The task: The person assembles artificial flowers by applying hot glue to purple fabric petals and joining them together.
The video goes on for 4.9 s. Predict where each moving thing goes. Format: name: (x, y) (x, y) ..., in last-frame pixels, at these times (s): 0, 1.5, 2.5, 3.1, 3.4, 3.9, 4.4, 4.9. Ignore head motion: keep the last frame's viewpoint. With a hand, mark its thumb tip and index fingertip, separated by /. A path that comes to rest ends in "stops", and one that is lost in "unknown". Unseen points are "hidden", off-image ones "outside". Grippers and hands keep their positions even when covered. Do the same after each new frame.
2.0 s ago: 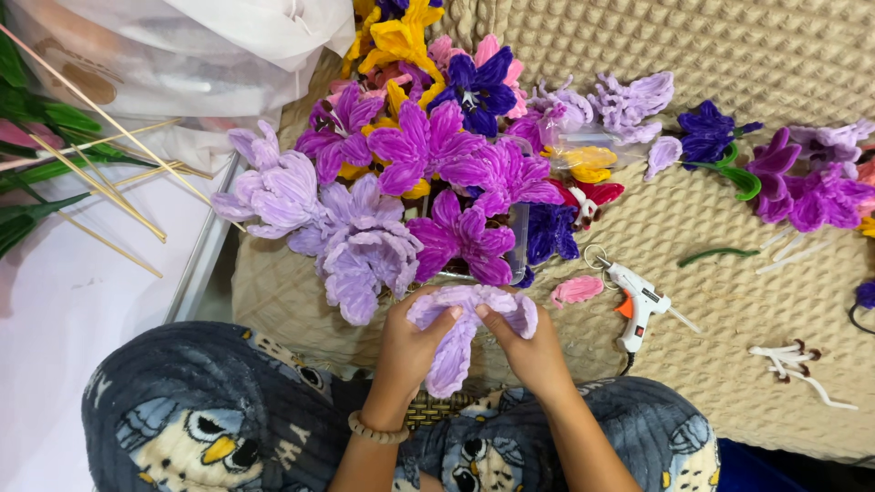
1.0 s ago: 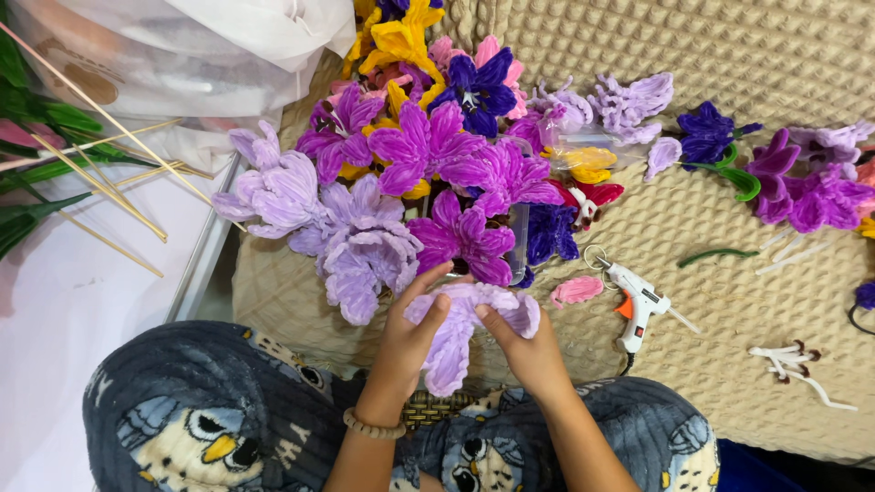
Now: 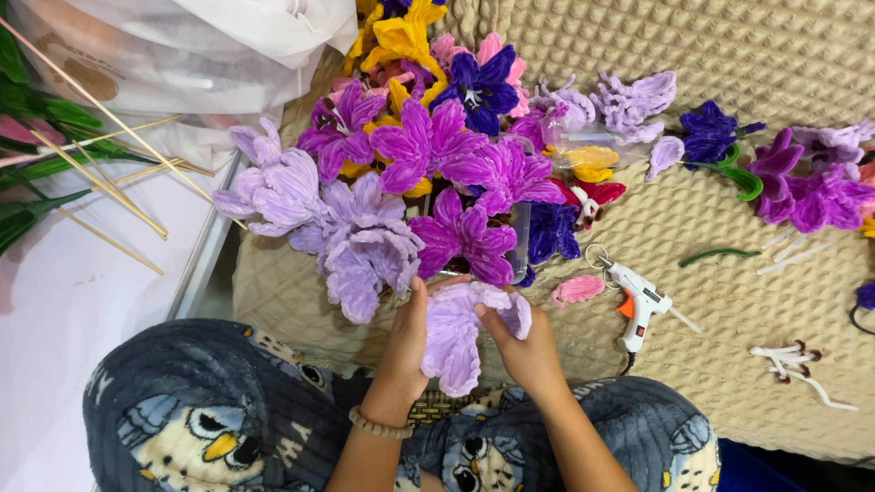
left hand: (409, 276)/(458, 274) (443, 287)/(474, 278) (441, 296)/(472, 279) stops

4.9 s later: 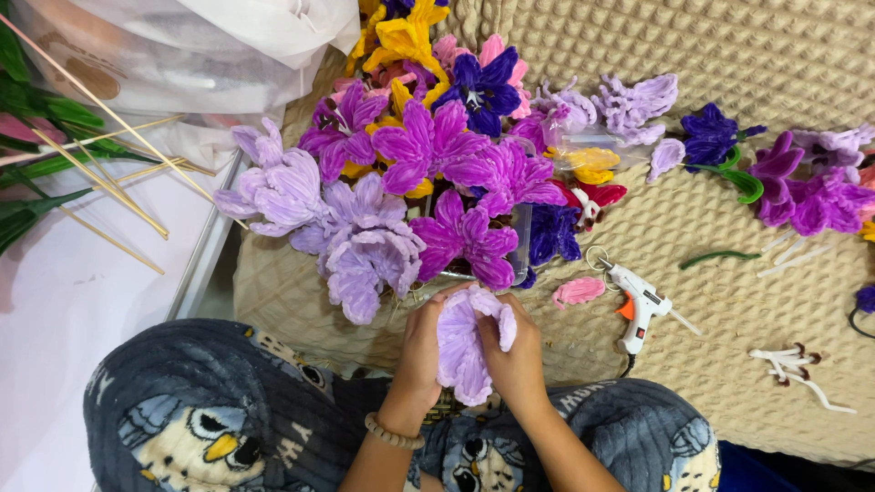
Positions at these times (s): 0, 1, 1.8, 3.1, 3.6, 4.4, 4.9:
lavender pipe-cleaner flower: (470, 339) (468, 342) (473, 324) (472, 335) (471, 341) (556, 354) (611, 406)
left hand: (441, 300)/(474, 282) (442, 300)/(473, 282) (439, 279)/(467, 287) (468, 299)/(479, 281) (422, 298)/(446, 257) (325, 295)/(340, 302) (307, 354)/(288, 371)
right hand: (485, 315)/(478, 308) (482, 316)/(476, 311) (480, 319)/(482, 309) (478, 318)/(477, 304) (472, 326)/(472, 309) (536, 329)/(511, 337) (609, 374)/(565, 414)

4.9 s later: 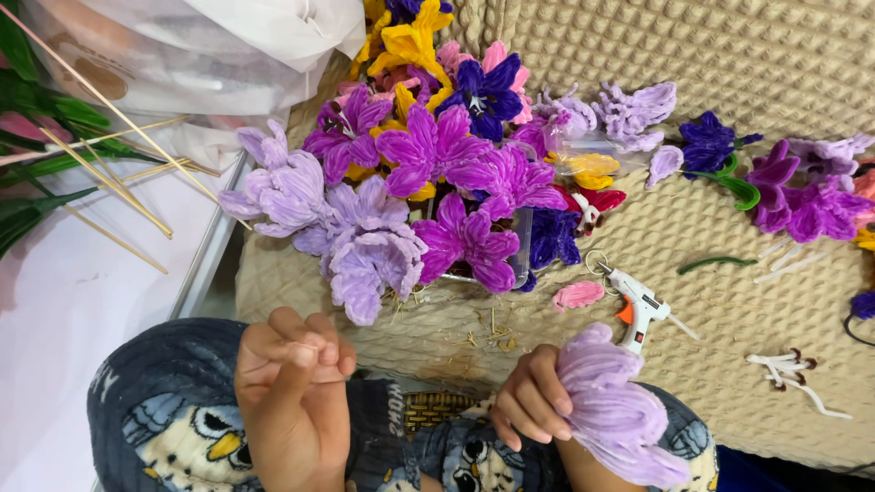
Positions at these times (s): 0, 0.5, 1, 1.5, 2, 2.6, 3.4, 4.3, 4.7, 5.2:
lavender pipe-cleaner flower: (611, 406) (598, 359) (579, 337) (577, 326) (562, 315) (580, 313) (353, 184) stops
left hand: (314, 351)/(296, 368) (336, 335)/(302, 360) (381, 308)/(386, 286) (483, 318)/(474, 325) (516, 335)/(481, 312) (472, 322)/(481, 321) (493, 342)/(485, 356) (493, 320)/(503, 294) (493, 321)/(509, 303) (458, 299)/(472, 265)
right hand: (609, 375)/(566, 414) (570, 343)/(553, 335) (549, 303)/(543, 306) (553, 295)/(541, 294) (543, 305)/(532, 292) (565, 289)/(554, 283) (375, 220)/(396, 164) (507, 302)/(505, 296) (513, 300)/(513, 301) (514, 296)/(512, 286)

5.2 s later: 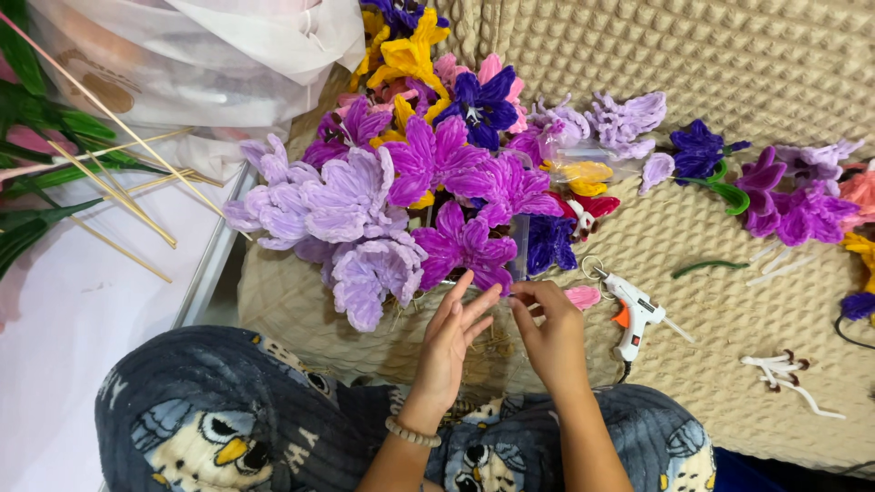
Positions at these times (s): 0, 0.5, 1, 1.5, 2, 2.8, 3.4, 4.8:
left hand: (459, 302)/(472, 270) (471, 311)/(471, 268) (481, 320)/(480, 270) (503, 335)/(496, 280) (509, 343)/(504, 284) (469, 319)/(468, 268) (471, 325)/(500, 290) (460, 322)/(482, 317)
right hand: (513, 300)/(511, 289) (500, 309)/(499, 307) (504, 297)/(497, 313) (496, 305)/(491, 314) (499, 302)/(499, 318) (513, 321)/(498, 307) (515, 297)/(505, 294) (483, 318)/(480, 317)

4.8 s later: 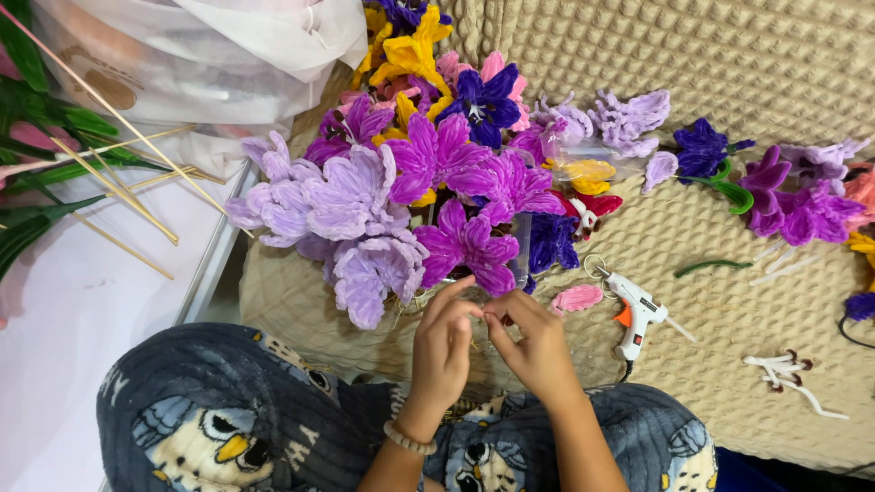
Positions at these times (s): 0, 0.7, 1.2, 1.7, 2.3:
left hand: (462, 319)/(485, 314) (457, 318)/(481, 307) (477, 312)/(474, 313) (483, 312)/(477, 317) (485, 313)/(486, 317)
right hand: (486, 315)/(483, 314) (527, 307)/(522, 316) (479, 317)/(477, 309) (491, 306)/(495, 314) (491, 310)/(491, 317)

